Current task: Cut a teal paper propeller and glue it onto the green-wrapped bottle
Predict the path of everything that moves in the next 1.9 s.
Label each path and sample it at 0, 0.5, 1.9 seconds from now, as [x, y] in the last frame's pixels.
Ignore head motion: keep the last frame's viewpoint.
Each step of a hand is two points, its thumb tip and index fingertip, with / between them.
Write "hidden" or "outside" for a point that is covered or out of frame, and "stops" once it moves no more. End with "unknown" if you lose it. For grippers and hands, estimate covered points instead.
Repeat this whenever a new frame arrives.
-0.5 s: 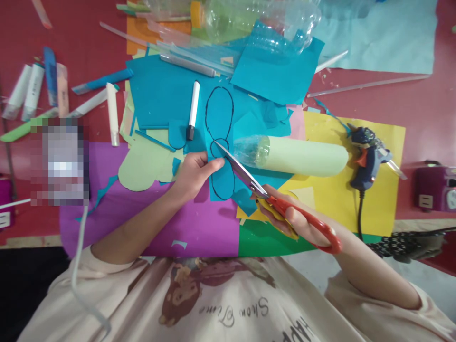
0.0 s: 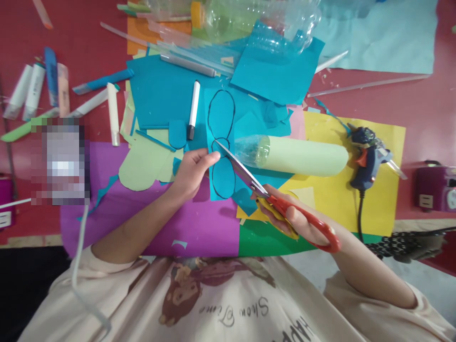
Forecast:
teal paper with drawn propeller outline: [221, 148] [222, 150] [222, 159]
left hand: [221, 153]/[197, 167] [223, 158]/[201, 172] [237, 169]/[225, 183]

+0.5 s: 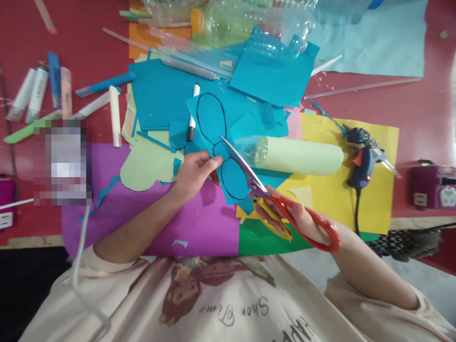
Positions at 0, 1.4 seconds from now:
left hand: [223, 158]/[202, 172] [237, 169]/[225, 183]

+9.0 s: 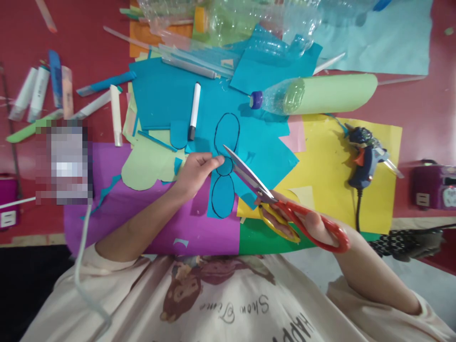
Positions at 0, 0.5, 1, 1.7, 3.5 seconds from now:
teal paper with drawn propeller outline: [225, 166] [227, 169] [230, 168] [235, 167] [233, 175]
left hand: [223, 158]/[197, 169] [226, 164]/[200, 177] [224, 159]/[220, 183] [231, 168]/[223, 181] [225, 161]/[215, 178]

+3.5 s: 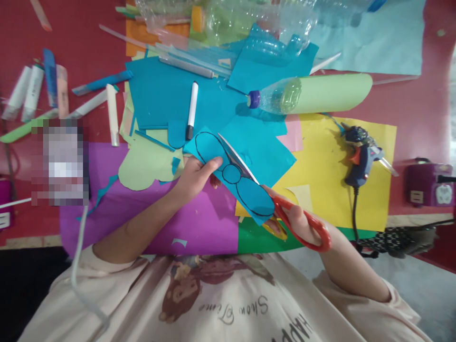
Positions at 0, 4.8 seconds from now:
teal paper with drawn propeller outline: [232, 175] [215, 201]
left hand: [223, 161]/[213, 177] [228, 161]/[224, 178]

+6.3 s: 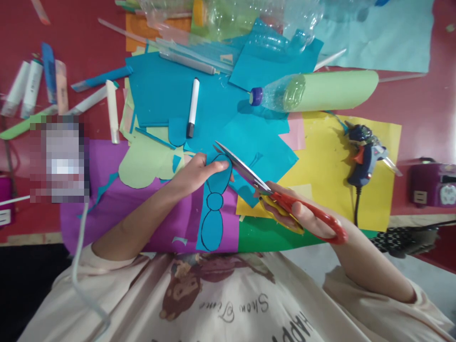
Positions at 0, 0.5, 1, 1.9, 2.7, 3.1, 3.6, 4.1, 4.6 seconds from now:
teal paper with drawn propeller outline: [214, 201] [206, 195] [209, 178] [190, 164] [192, 169] [193, 169] [186, 159] [184, 149] [184, 142]
scissors with red and yellow handles: hidden [276, 193] [278, 186] [264, 188] [265, 186] [266, 188] [271, 189] [273, 190] [276, 194]
left hand: [228, 163]/[215, 173] [227, 162]/[210, 172] [208, 136]/[227, 160] [226, 157]/[214, 171] [224, 155]/[212, 178] [227, 154]/[214, 179] [219, 153]/[212, 173] [218, 151]/[209, 168] [216, 150]/[207, 169]

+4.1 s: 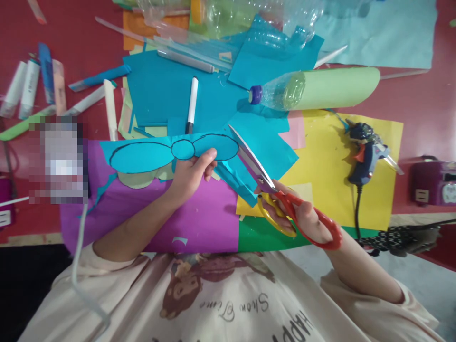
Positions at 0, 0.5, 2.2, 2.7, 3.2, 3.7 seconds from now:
teal paper with drawn propeller outline: [183, 149] [183, 142] [185, 138] [193, 143] [187, 139] [188, 135]
left hand: [217, 150]/[208, 168] [215, 149]/[206, 168] [216, 149]/[207, 172] [222, 156]/[209, 180] [215, 154]/[211, 170] [219, 157]/[207, 171]
right hand: [311, 205]/[251, 199] [309, 215]/[256, 203] [313, 216]/[254, 205] [302, 204]/[252, 201] unknown

